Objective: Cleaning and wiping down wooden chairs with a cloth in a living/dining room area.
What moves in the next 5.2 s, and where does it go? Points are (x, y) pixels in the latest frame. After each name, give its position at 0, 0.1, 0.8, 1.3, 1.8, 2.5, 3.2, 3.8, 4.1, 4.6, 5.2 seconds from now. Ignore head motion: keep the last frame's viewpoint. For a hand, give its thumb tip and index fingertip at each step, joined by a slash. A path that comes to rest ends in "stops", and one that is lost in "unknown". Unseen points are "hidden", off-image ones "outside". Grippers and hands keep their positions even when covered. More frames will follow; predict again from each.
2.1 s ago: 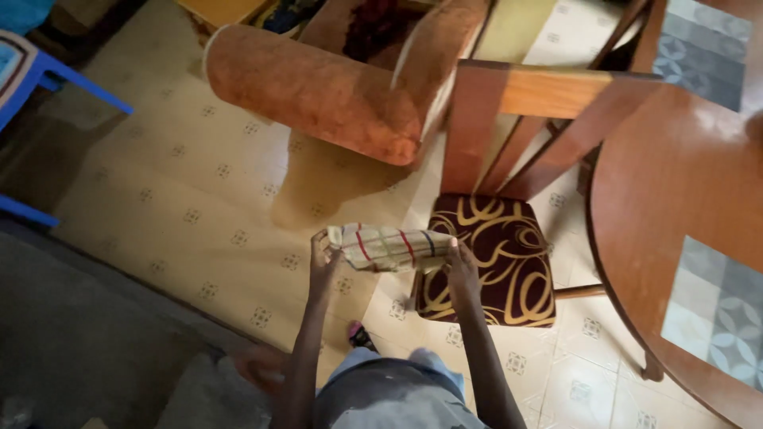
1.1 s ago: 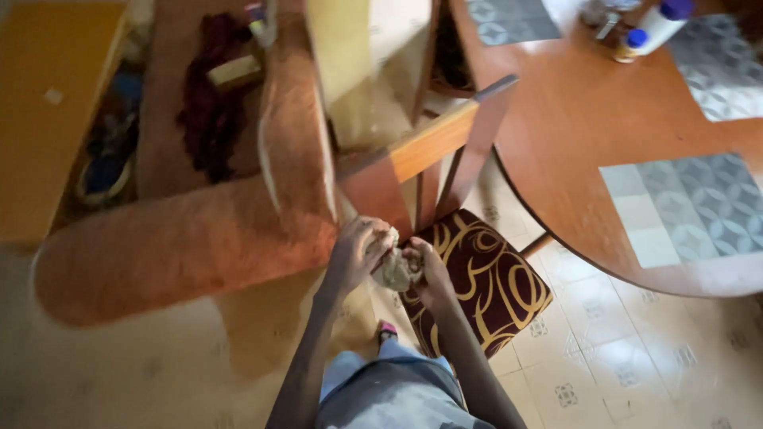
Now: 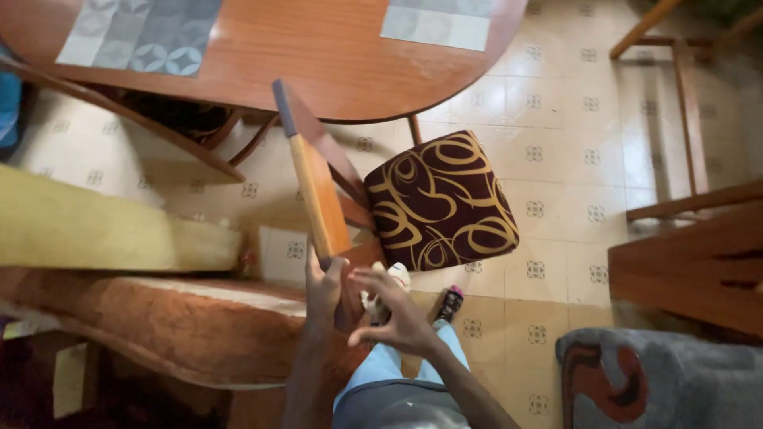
checked cream cloth: (389, 287) (412, 296) (632, 319) (721, 273) outside outside outside outside outside outside outside
wooden chair with maroon and gold seat: (408, 210) (414, 210) (497, 197) (556, 171) (607, 144) (629, 144) (659, 148) (669, 141) (711, 137) (748, 130) (720, 139)
left hand: (342, 258)/(320, 235) (360, 267)/(334, 240) (560, 268)/(521, 229) (662, 237)/(639, 207) outside outside outside (719, 147)/(696, 141) (748, 138)/(725, 131) outside outside
right hand: (351, 345)/(355, 271) (355, 359)/(366, 283) (587, 304)/(613, 281) (749, 248)/outside outside outside outside outside outside outside outside

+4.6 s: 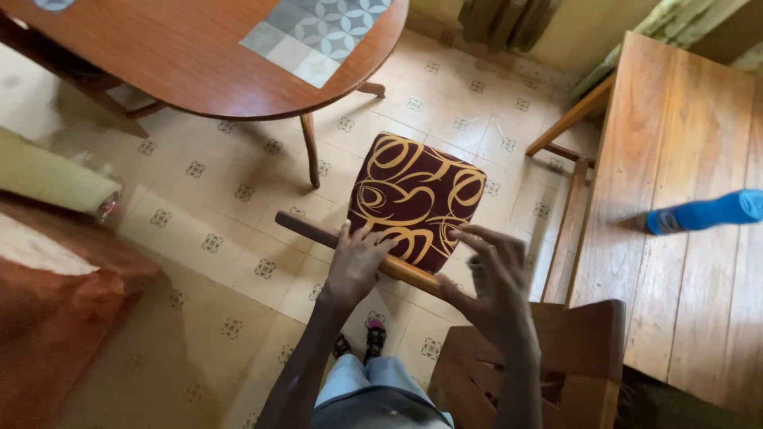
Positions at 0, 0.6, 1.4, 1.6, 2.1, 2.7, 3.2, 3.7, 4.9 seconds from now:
checked cream cloth: (482, 276) (513, 327) (516, 347) (513, 354) (393, 331) outside outside outside outside
wooden chair with maroon and gold seat: (408, 224) (396, 230) (374, 243) (367, 250) (288, 289) outside hidden hidden hidden
left hand: (377, 270)/(394, 237) (378, 265)/(384, 260) (376, 287)/(375, 284) (372, 304)/(378, 299) (330, 351)/(304, 275) outside outside outside outside
right hand: (444, 279)/(466, 236) (426, 315)/(427, 282) (438, 320)/(409, 286) (438, 333)/(411, 303) (354, 310)/(344, 279) outside outside outside outside

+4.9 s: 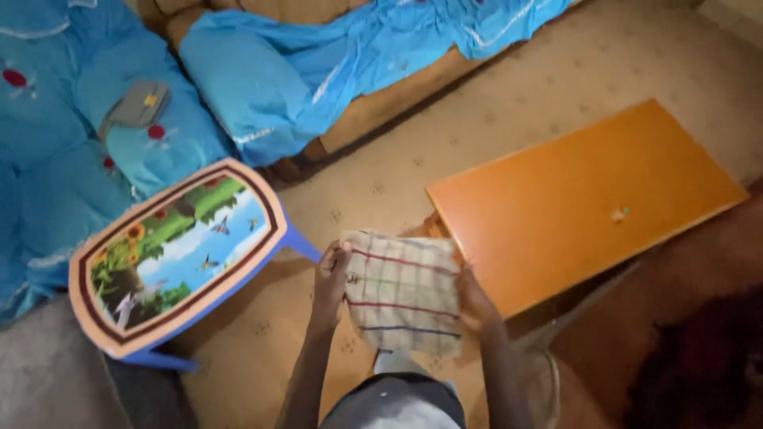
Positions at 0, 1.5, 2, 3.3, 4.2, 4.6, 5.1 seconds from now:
checked cream cloth: (403, 293) (489, 0) outside outside outside outside outside
left hand: (348, 246)/(357, 247) outside outside outside outside outside outside
right hand: (462, 262)/(439, 262) (532, 5)/(531, 12) outside outside outside outside outside

